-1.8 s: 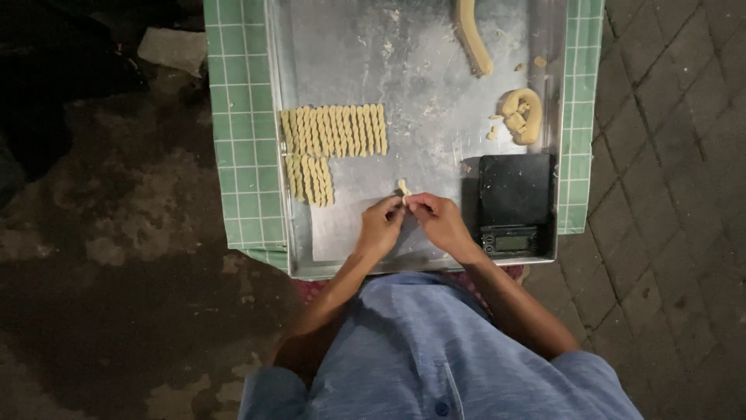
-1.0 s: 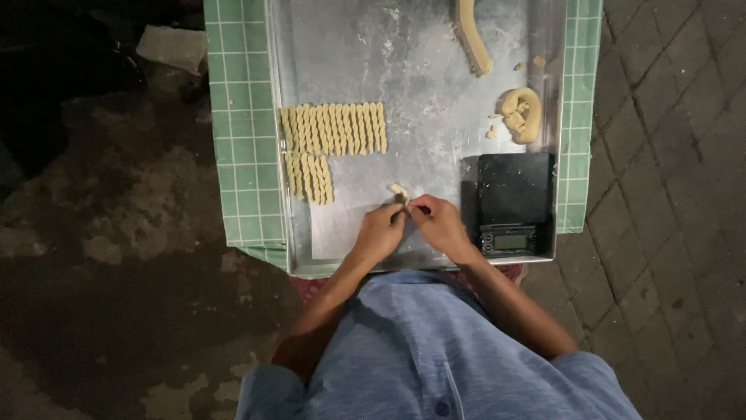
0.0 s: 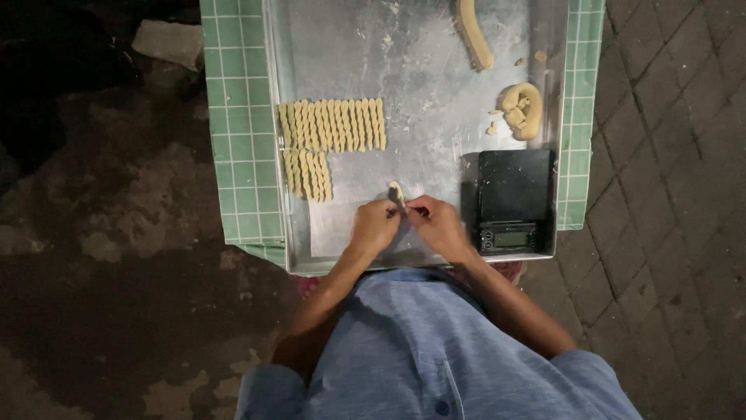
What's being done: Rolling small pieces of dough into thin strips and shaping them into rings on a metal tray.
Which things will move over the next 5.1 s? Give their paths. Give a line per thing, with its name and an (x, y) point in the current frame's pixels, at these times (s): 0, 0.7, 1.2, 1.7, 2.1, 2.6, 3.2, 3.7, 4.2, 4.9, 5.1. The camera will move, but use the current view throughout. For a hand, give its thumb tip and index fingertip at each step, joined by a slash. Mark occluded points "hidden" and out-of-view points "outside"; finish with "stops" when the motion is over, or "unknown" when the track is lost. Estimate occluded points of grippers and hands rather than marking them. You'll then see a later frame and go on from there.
twisted dough strip: (400, 197) (398, 196) (401, 196) (402, 196) (396, 194) (408, 194) (408, 195) (413, 195) (415, 195) stops
left hand: (397, 214)/(396, 209) (394, 207)/(392, 208) (399, 208)/(397, 214) (396, 209)/(394, 206) (395, 212)/(397, 211) (397, 211)/(392, 211) (400, 210)/(400, 204) (400, 211)/(399, 207) (399, 212)/(400, 210) (392, 221)/(389, 223) (390, 226)/(386, 227)
right hand: (412, 215)/(410, 208) (408, 225)/(403, 207) (414, 220)/(413, 210) (417, 222)/(407, 211) (392, 188)/(404, 178) (419, 184)/(411, 178) (419, 178)/(418, 177) (428, 184)/(424, 179) stops

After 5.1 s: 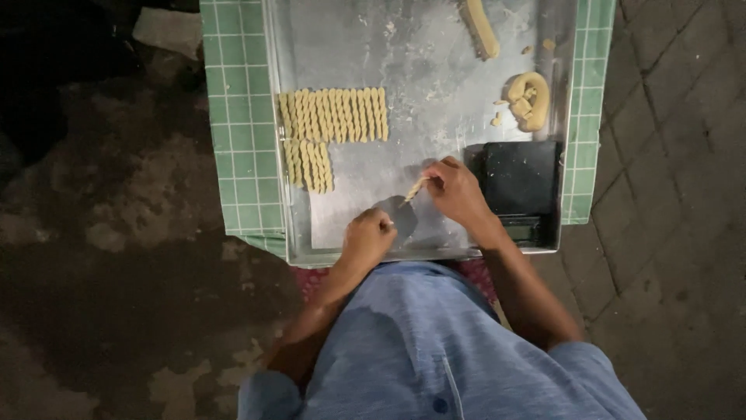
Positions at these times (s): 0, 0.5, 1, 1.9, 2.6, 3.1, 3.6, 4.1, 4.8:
twisted dough strip: (415, 189) (402, 196) (385, 188) (300, 176) (307, 165) stops
left hand: (389, 226)/(386, 227) (402, 209)/(394, 206) (399, 205)/(386, 191) (330, 192)/(322, 186) (330, 188)/(324, 187) (356, 189)/(354, 188) (358, 189)/(354, 187) (357, 185)/(354, 182) (410, 142)/(409, 138)
right hand: (430, 182)/(426, 179) (425, 187)/(421, 183) (414, 181)/(408, 183) (325, 159)/(322, 160) (365, 175)/(364, 171) (400, 216)/(399, 211) (509, 93)/(511, 84) (510, 90)/(521, 81) (499, 82)/(502, 80)

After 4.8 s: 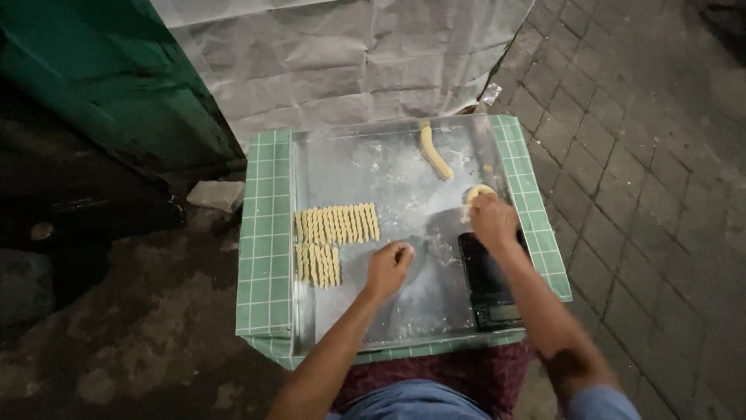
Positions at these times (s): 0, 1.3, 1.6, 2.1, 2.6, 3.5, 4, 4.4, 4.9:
left hand: (412, 251)/(411, 251) (409, 245)/(409, 248) (407, 244)/(407, 247) (405, 241)/(406, 243) (408, 244)/(409, 245) (411, 240)/(400, 222) (410, 243)/(410, 237) (407, 235)/(409, 241) (398, 232)/(402, 226)
right hand: (474, 211)/(476, 209) (451, 172)/(449, 166) (449, 171)/(449, 163) (440, 179)/(442, 174) (448, 164)/(450, 160) (418, 235)/(412, 223) (410, 242)/(410, 232) (409, 240)/(408, 230) (436, 207)/(435, 200)

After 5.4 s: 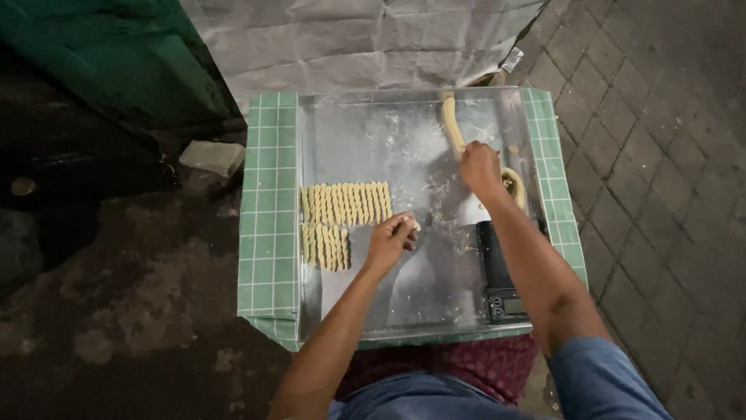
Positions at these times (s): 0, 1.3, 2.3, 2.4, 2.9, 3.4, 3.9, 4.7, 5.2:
small dough lump: (411, 225) (421, 228) (516, 238) (511, 237) (490, 235) (417, 239) stops
left hand: (409, 222)/(413, 217) (417, 237)/(408, 209) (426, 231)/(427, 222) (438, 236)/(438, 227) (425, 242)/(425, 236) (420, 241)/(419, 234) stops
right hand: (468, 151)/(469, 155) (419, 234)/(422, 225) (475, 245)/(477, 233) (474, 231)/(479, 209) (491, 234)/(492, 231) (421, 245)/(418, 236) stops

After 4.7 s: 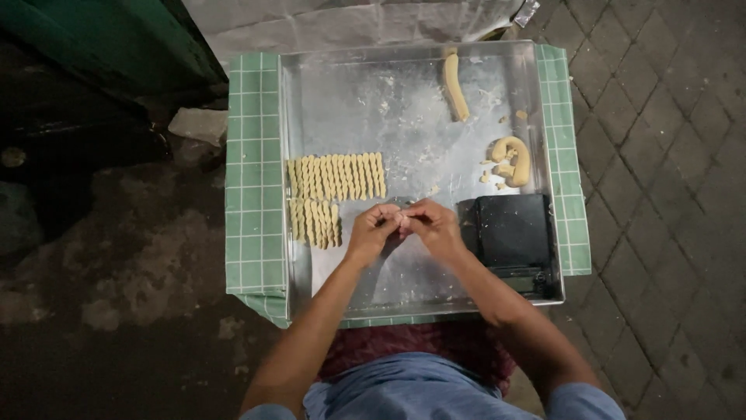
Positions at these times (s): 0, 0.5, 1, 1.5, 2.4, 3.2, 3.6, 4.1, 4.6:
left hand: (402, 219)/(401, 211) (404, 216)/(402, 213) (399, 216)/(404, 213) (406, 222)/(408, 216) (398, 215)/(405, 217) (398, 211)/(404, 223) (403, 219)/(411, 214) (400, 224)/(405, 230) (401, 215)/(405, 224)

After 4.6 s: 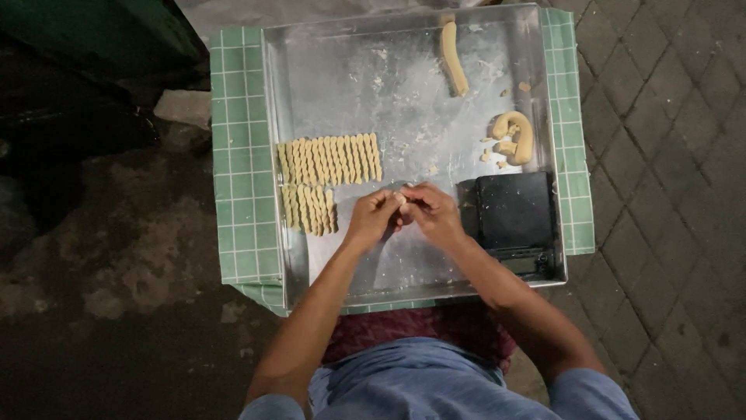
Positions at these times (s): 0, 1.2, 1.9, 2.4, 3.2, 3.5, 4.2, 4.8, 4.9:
left hand: (400, 196)/(404, 205) (405, 205)/(412, 199) (402, 202)/(412, 212) (406, 211)/(417, 203) (401, 210)/(414, 210) (401, 209)/(407, 191) (397, 201)/(399, 210) (402, 204)/(406, 194) (402, 205)/(407, 198)

